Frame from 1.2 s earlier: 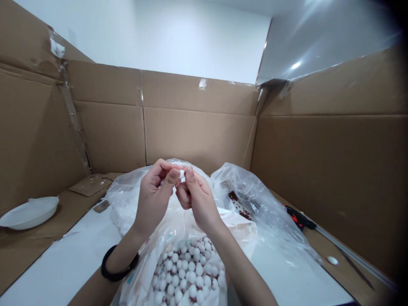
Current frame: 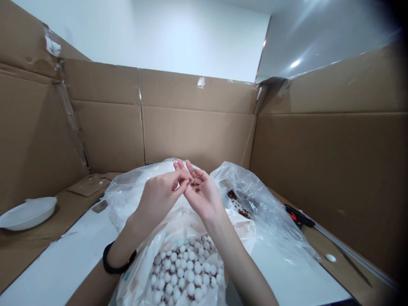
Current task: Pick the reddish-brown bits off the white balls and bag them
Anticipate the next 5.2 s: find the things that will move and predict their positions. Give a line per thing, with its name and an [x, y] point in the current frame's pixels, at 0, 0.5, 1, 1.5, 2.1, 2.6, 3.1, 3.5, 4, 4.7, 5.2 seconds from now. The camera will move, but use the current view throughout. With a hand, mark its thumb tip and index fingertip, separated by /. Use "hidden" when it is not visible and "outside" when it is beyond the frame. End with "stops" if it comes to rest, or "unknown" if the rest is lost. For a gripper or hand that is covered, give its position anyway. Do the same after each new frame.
white ball: hidden hidden [167, 176] [174, 169] [182, 171] [181, 171] [181, 171] [182, 174] [182, 176] hidden hidden
handful of white balls: hidden [155, 178] [158, 188] [164, 190] [156, 182] [152, 183] [150, 182] [153, 183] hidden hidden hidden
left hand: [185, 181]/[186, 187] [175, 167]/[173, 171] [171, 175]/[179, 161] [175, 166]/[179, 163] [185, 173]/[183, 167] [182, 171]/[182, 167] [181, 173]/[181, 167] [183, 175]/[183, 169] [183, 175]/[186, 171] [183, 186]/[196, 179] [189, 180]/[190, 183]
right hand: [192, 170]/[188, 161] [180, 166]/[188, 183] [189, 164]/[192, 189] [189, 161]/[188, 185] [194, 165]/[191, 193] [194, 167]/[189, 194] [189, 166]/[188, 192] [192, 167]/[175, 183] [187, 168]/[175, 183] [200, 171]/[200, 163] [195, 169]/[188, 158]

